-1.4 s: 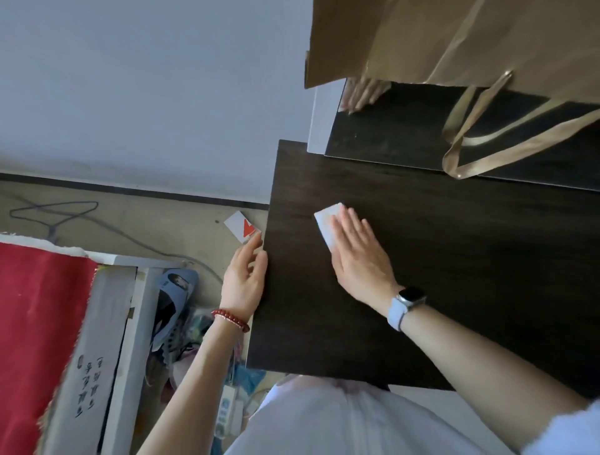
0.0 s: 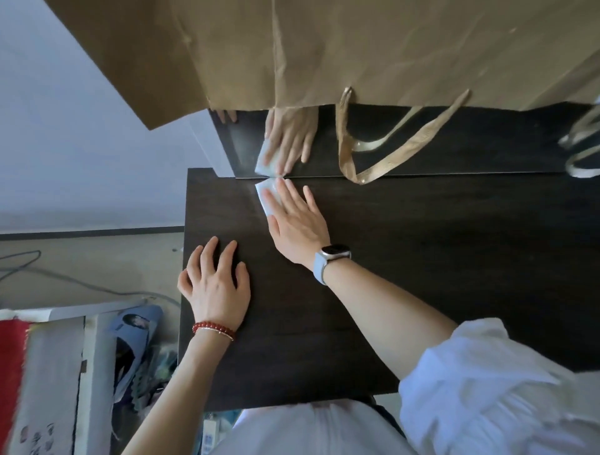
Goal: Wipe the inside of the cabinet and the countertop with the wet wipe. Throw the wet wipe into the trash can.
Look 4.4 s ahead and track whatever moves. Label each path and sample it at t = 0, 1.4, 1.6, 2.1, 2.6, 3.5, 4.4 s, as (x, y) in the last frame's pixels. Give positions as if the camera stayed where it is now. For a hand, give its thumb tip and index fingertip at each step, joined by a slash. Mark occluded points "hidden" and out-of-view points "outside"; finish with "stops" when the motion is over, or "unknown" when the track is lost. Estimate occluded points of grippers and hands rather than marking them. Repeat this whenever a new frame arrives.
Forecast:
white wet wipe: (270, 194) (592, 301) (528, 324) (311, 400) (447, 433) outside outside
left hand: (239, 264)/(233, 245) (476, 298)/(459, 266) (422, 336)/(408, 298) (277, 420)/(258, 383) outside/(367, 406) outside outside
right hand: (274, 213)/(264, 183) (580, 319)/(583, 298) (516, 346)/(519, 317) (351, 436)/(302, 385) outside/(440, 423) outside outside

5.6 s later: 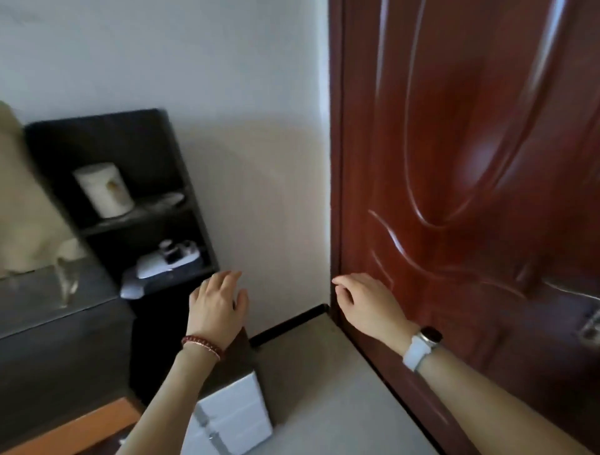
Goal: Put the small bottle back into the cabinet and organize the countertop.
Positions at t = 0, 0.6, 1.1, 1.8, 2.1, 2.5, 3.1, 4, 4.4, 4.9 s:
large dark ink bottle: (171, 251) (171, 251) (171, 251) (149, 268) (56, 336) outside outside outside outside outside
small glass bottle with black cap: (189, 250) (189, 250) (189, 250) (182, 257) (118, 319) (99, 308) (113, 301) stops
left hand: (244, 291)/(238, 278) (99, 306)/(94, 293) (167, 262)/(150, 245) (155, 276)/(142, 262) (69, 340)/(51, 329) outside outside outside outside outside
right hand: (339, 283)/(333, 278) (191, 267)/(190, 264) (187, 248)/(187, 232) (176, 263)/(177, 252) (111, 324)/(112, 313) (100, 308)/(98, 302) (74, 321)/(70, 308) outside outside outside

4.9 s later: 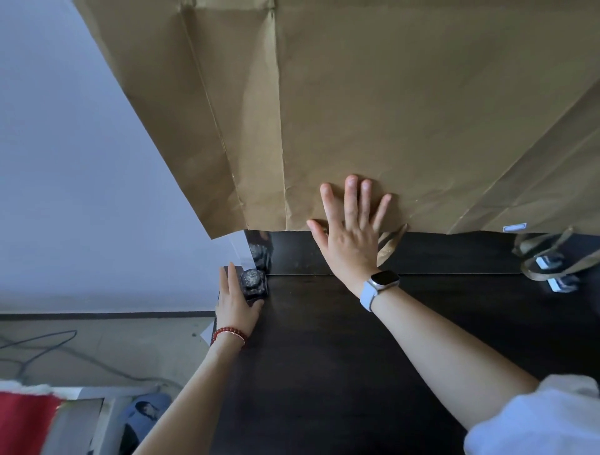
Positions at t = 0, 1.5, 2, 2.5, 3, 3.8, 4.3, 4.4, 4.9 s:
plastic box with white lid: outside outside outside outside outside (457, 377) (451, 378) stops
left hand: (260, 302)/(232, 264) outside outside outside outside (442, 388)/(427, 362) (514, 387)/(499, 360) (568, 379)/(557, 354) outside
right hand: (312, 214)/(325, 180) outside outside outside outside (502, 408)/(507, 380) outside/(597, 365) outside outside

